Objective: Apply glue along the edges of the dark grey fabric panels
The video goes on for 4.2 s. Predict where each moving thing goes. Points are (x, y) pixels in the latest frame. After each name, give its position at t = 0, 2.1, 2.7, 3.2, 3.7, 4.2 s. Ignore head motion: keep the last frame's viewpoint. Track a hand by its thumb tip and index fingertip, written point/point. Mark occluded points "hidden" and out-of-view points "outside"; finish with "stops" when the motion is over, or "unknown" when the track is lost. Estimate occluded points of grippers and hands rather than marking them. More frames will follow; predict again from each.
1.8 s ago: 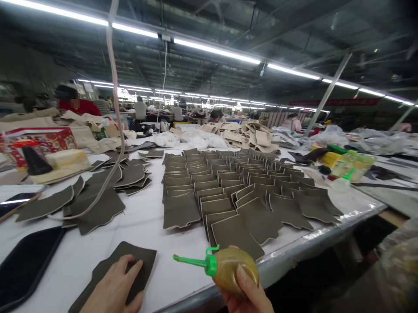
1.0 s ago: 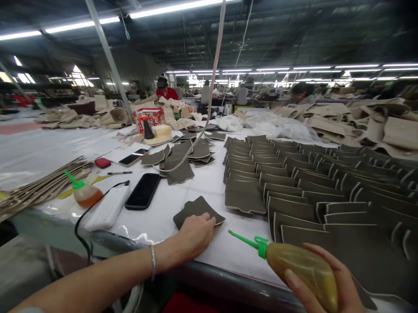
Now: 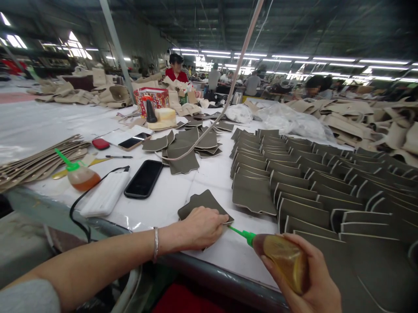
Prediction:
amber glue bottle with green nozzle: (281, 258) hidden (282, 262) (278, 263) (270, 275) (264, 287)

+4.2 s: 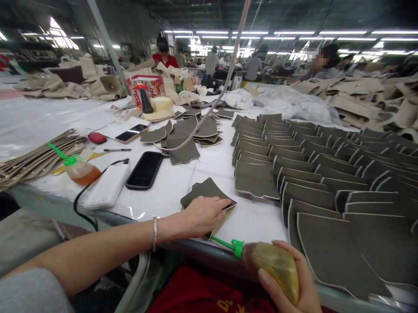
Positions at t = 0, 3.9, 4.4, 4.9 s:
dark grey fabric panel: (184, 152) (212, 211) (213, 202) (211, 196)
left hand: (224, 210)/(231, 203) (191, 210)/(213, 221) (229, 224)/(226, 207) (222, 210)/(228, 208)

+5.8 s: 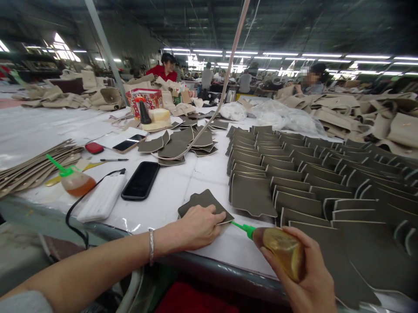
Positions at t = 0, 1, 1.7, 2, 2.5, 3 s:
amber glue bottle with green nozzle: (278, 249) (280, 257) (268, 271) (269, 274) (266, 279) (271, 276)
right hand: (271, 245)/(283, 230) (271, 254)/(284, 238) (260, 270)/(271, 251) (259, 276)/(272, 253) stops

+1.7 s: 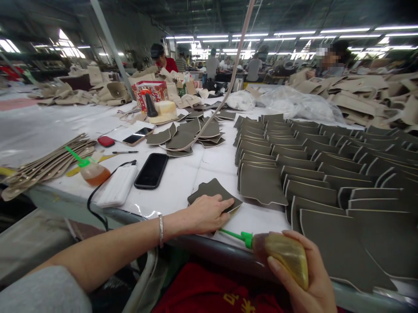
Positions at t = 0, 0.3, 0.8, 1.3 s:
amber glue bottle with green nozzle: (280, 254) (280, 257) (276, 262) (282, 259)
right hand: (272, 252)/(283, 236) (270, 258)/(283, 239) stops

